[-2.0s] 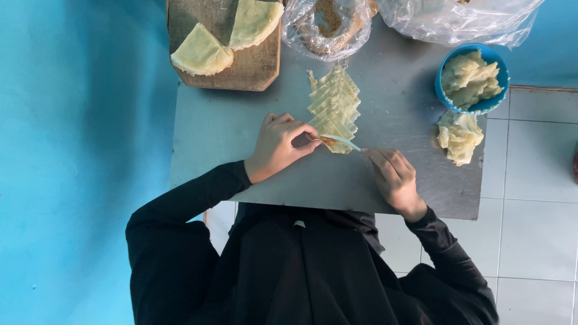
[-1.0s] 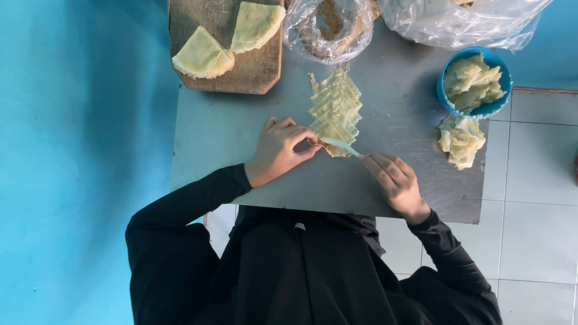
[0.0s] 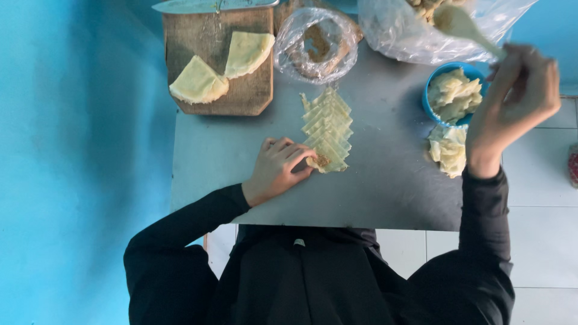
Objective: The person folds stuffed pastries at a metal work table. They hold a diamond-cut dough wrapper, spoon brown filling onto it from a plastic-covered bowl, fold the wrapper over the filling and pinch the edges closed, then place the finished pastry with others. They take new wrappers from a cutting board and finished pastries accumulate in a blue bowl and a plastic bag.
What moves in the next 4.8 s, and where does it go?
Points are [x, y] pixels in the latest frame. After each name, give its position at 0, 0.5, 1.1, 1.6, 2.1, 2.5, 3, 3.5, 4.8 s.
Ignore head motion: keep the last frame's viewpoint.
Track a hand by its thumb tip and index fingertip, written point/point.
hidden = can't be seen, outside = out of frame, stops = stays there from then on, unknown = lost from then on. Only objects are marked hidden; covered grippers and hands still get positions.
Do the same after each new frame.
small pale plastic spoon: [471, 32] [327, 54] [320, 52] stops
right hand: [516, 59]/[500, 56] [346, 66]/[340, 47] [349, 176]/[345, 164] [351, 168]/[341, 156] [338, 175]/[325, 158] [344, 177]/[331, 162] [343, 177]/[325, 161] [343, 178]/[326, 162] [336, 172]/[336, 163]

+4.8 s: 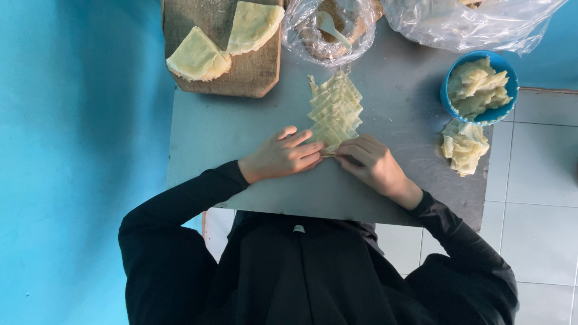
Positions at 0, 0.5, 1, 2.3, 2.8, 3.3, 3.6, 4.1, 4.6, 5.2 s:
thin dough wrapper: [330, 153] [329, 150] [328, 149] [328, 145] [328, 141] [328, 139] [327, 137] [328, 136] [327, 130] [326, 124]
left hand: [316, 160]/[314, 153] [318, 152]/[316, 136] [316, 152]/[318, 143] [319, 148]/[315, 142] [320, 143]/[313, 135] [321, 143]/[312, 135] [320, 139]/[318, 133] [321, 141]/[321, 134] [322, 139]/[322, 124] [317, 138]/[316, 121]
right hand: [340, 161]/[340, 152] [340, 155]/[341, 149] [343, 159]/[339, 148] [342, 154]/[338, 143] [338, 144]/[342, 138] [343, 146]/[332, 134] [338, 148]/[334, 136] [339, 144]/[337, 133] [339, 139]/[336, 127] [342, 132]/[336, 115]

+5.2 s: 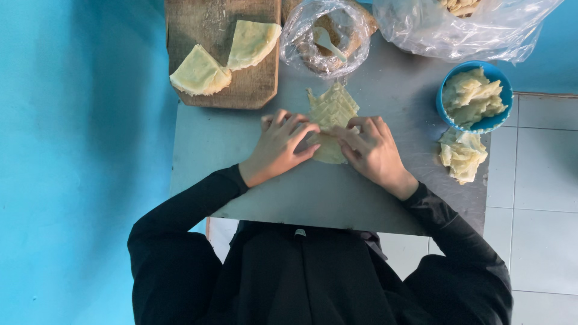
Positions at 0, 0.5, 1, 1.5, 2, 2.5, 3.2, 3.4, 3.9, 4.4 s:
small pale plastic spoon: [329, 44] [329, 44] [329, 44] [329, 44] [332, 37] [330, 48] [351, 44] [354, 93] [351, 142] [347, 138]
thin dough wrapper: [326, 134] [330, 123] [383, 109] hidden hidden hidden hidden hidden hidden hidden
left hand: [317, 148]/[316, 131] [305, 158]/[304, 146] [307, 158]/[309, 150] [314, 155]/[314, 147] [309, 156]/[322, 152] [307, 157]/[322, 153] [312, 154]/[317, 147] [313, 153]/[315, 147] [316, 146]/[317, 140] [312, 144]/[318, 138]
right hand: [342, 141]/[335, 124] [339, 129]/[339, 119] [372, 107]/[371, 100] [375, 42]/[377, 33] [349, 51]/[346, 38] [341, 43]/[330, 45] [385, 42]/[364, 43] [391, 86]/[369, 92] [378, 137]/[360, 139] [373, 147]/[360, 141]

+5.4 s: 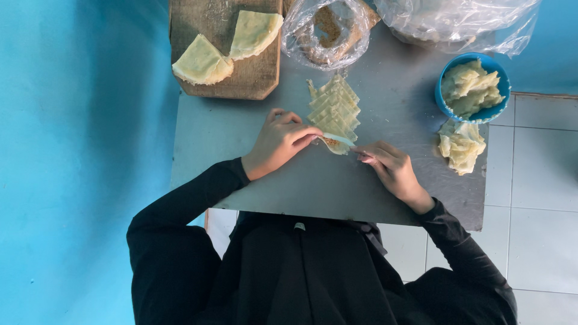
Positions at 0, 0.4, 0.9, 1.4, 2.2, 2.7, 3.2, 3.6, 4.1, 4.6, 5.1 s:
small pale plastic spoon: [342, 140] [342, 140] [341, 144] [359, 136] [393, 71] [342, 34] [324, 38] stops
left hand: [313, 140]/[318, 134] [312, 143]/[316, 136] [314, 144]/[315, 137] [313, 144]/[315, 139] [316, 146]/[319, 139] [317, 148]/[319, 140] [318, 146]/[323, 137] [314, 149]/[328, 141] [314, 153]/[327, 144] stops
right hand: [365, 160]/[356, 147] [365, 161]/[358, 148] [358, 175]/[351, 157] [381, 152]/[376, 144] [436, 84]/[416, 78] [352, 42]/[349, 23] [352, 155]/[347, 144] [352, 148]/[348, 139] [340, 149]/[338, 139] [340, 154]/[337, 144] [347, 160]/[335, 147]

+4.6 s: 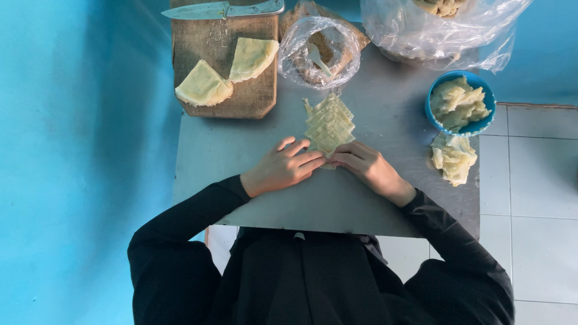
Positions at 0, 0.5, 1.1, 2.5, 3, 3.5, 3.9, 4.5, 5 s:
large clear plastic bag of pastries: [441, 29] [441, 29] [441, 29] [437, 21] [442, 6] [441, 2] [443, 3] [436, 26] [437, 21]
left hand: [311, 169]/[322, 160] [311, 170]/[324, 159] [315, 171]/[321, 159] [322, 161]/[319, 157] [323, 161]/[319, 158] [321, 167]/[320, 161] [318, 169]/[318, 163] [308, 178]/[314, 169] [312, 180]/[316, 170]
right hand: [338, 168]/[334, 158] [345, 173]/[332, 161] [349, 178]/[333, 165] [409, 78]/[421, 72] [403, 86]/[414, 75] [395, 106]/[404, 101] [380, 112]/[401, 112] [373, 132]/[393, 115] [377, 133]/[400, 111]

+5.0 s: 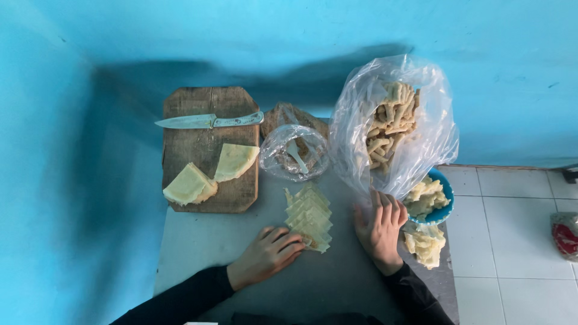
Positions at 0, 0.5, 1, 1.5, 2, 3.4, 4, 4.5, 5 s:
large clear plastic bag of pastries: [393, 125] [392, 126] [391, 119] [389, 153] stops
left hand: [297, 256]/[301, 246] [300, 250]/[302, 242] [306, 244]/[305, 237] [305, 239]/[303, 234] [297, 240]/[307, 233] [302, 239]/[311, 231] [305, 240]/[307, 232] [306, 237]/[308, 230] [305, 239]/[301, 234]
right hand: [356, 207]/[374, 188] [359, 203]/[376, 183] [363, 187]/[380, 164] [330, 247]/[328, 237] [338, 243]/[328, 231] [329, 240]/[326, 231] [325, 247]/[320, 234] [323, 238]/[320, 227] [328, 241]/[323, 231]

